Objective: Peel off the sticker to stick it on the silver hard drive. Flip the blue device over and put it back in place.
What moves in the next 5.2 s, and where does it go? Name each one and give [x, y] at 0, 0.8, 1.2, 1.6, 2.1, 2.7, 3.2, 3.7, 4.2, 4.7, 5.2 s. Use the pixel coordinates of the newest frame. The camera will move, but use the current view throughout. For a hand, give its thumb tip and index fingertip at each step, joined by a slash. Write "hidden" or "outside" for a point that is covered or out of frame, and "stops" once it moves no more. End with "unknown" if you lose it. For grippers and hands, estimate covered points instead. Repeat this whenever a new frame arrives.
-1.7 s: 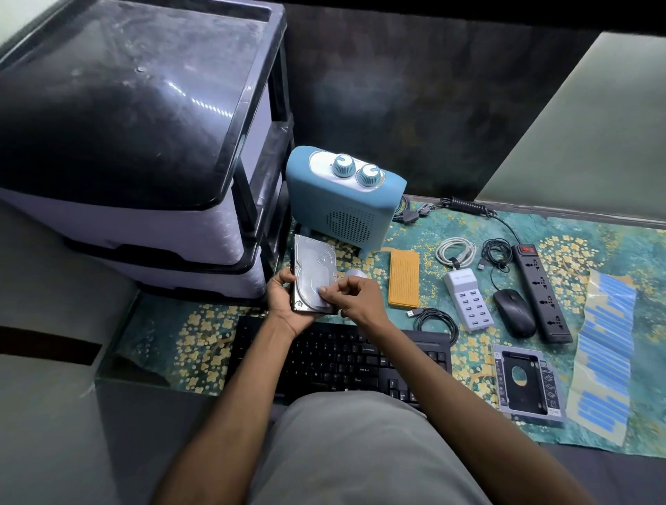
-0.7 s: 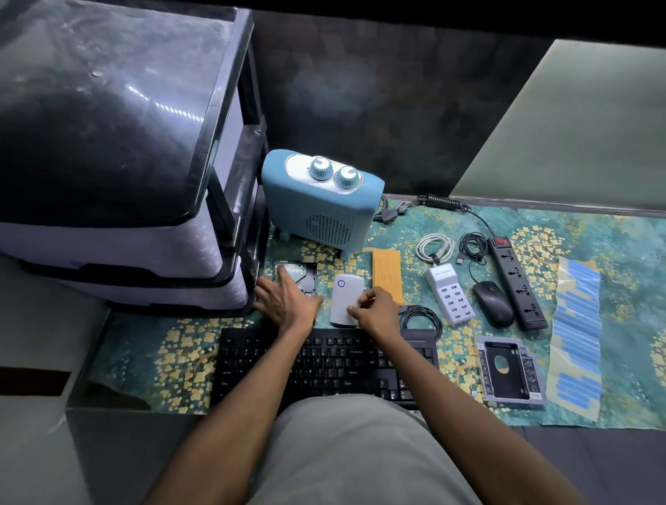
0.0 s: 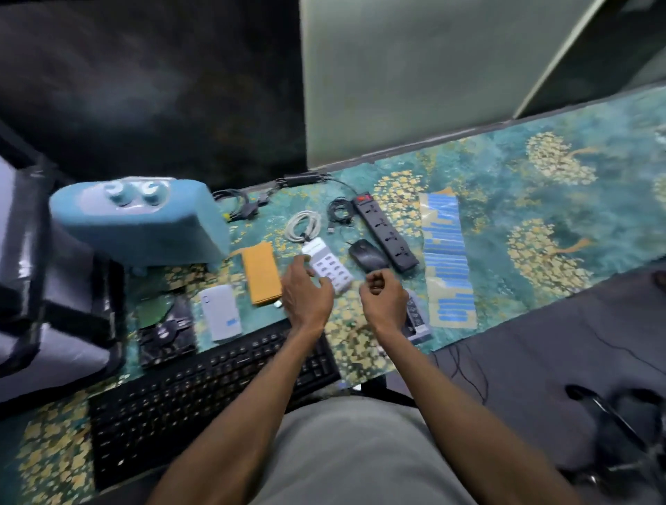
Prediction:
blue fan heater: [140, 222] [140, 222] [140, 222] [140, 222] [140, 222] [140, 222] [140, 222] [140, 222] [161, 226] [161, 216] [184, 234]
small blue sticker: hidden hidden hidden hidden [441, 276] [420, 271] [313, 293] [274, 291] [216, 275] [224, 266] [234, 224]
left hand: [322, 278]/[312, 263] [447, 295]/[434, 290] [451, 276]/[438, 273] [456, 270]/[443, 271] [443, 271]/[430, 271] [413, 254]/[412, 271] [288, 289]/[300, 295] [235, 284]/[223, 290] [154, 241]/[144, 193] [150, 201]/[114, 194] [125, 224]/[148, 217]
right hand: [366, 283]/[368, 282] [452, 298]/[477, 297] [459, 282]/[465, 276] [450, 285]/[461, 280] [444, 284]/[449, 282] [425, 273]/[424, 270] [319, 293]/[318, 293] [275, 290]/[272, 291] [220, 274]/[215, 273] [229, 265]/[223, 263] [236, 226]/[238, 221]

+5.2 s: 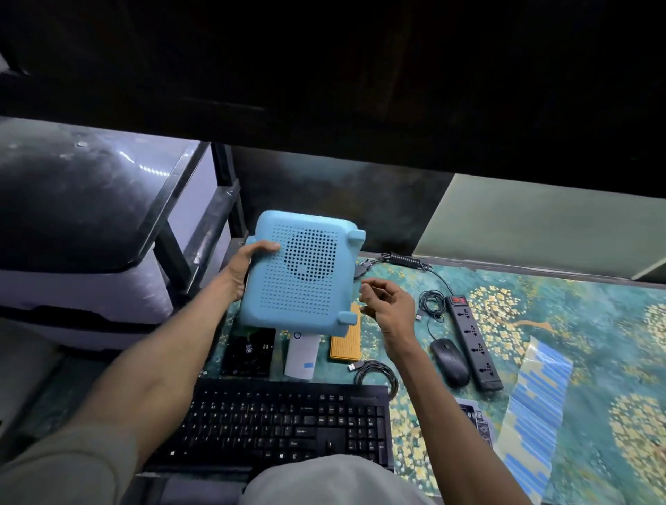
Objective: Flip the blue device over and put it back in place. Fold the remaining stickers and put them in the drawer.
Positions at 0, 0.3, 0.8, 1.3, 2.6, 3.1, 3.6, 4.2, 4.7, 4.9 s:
blue fan heater: [302, 273] [295, 291] [304, 286] [311, 250] [284, 265] stops
left hand: [279, 252]/[291, 252] [272, 268]/[284, 266] [275, 258]/[294, 257] [339, 244]/[316, 222] [287, 274]/[299, 247] [288, 282]/[294, 238] [280, 318]/[274, 297] [337, 385]/[337, 382] [453, 504]/[456, 499] outside/[453, 499]
right hand: [361, 288]/[364, 284] [348, 304]/[359, 295] [355, 303]/[359, 305] [315, 320]/[313, 296] [313, 347]/[319, 321] [311, 352]/[312, 324] [318, 347]/[323, 320] [366, 386]/[367, 375] outside/[510, 473] [501, 494]/[508, 486]

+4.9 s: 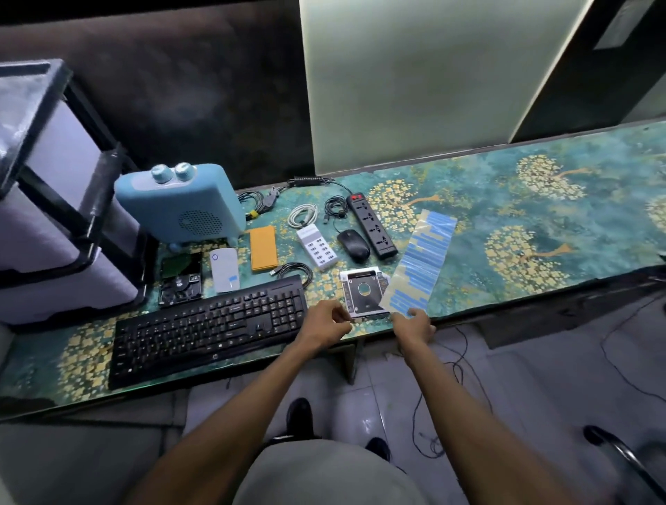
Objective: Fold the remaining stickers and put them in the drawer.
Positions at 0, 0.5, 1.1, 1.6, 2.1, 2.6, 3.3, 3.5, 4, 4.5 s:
sheet of blue stickers: [420, 264] [416, 272] [402, 281] [392, 290] [389, 325] [376, 335] [343, 335] [313, 345] [257, 347] [136, 334]
left hand: [347, 329]/[348, 324] [377, 329]/[379, 286] [388, 310]/[371, 323] [364, 283]/[364, 299] [365, 341]/[376, 335] [369, 347]/[369, 339] [330, 333]/[327, 336] [293, 354]/[283, 335] [229, 372]/[228, 361] [78, 359]/[78, 343]
right hand: [393, 316]/[404, 313] [415, 329]/[413, 323] [397, 330]/[402, 320] [392, 333]/[391, 335] [416, 322]/[418, 330] [396, 316]/[400, 323] [333, 338]/[343, 323] [302, 344]/[311, 337] [240, 353]/[251, 348] [96, 334]/[95, 358]

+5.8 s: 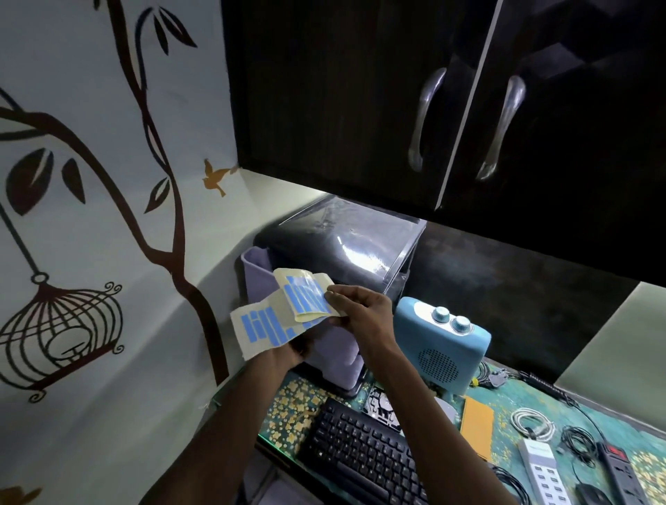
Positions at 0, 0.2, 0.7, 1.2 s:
sheet of blue stickers: [286, 310] [280, 300] [301, 302] hidden
lavender plastic drawer: [273, 286] [281, 333] [272, 332] [315, 296]
left hand: [291, 329]/[304, 321] [251, 330]/[279, 331] [260, 309]/[273, 323] [311, 285]/[306, 282]
right hand: [330, 298]/[329, 295] [324, 294]/[322, 293] [336, 287]/[330, 297] [399, 302]/[392, 304]

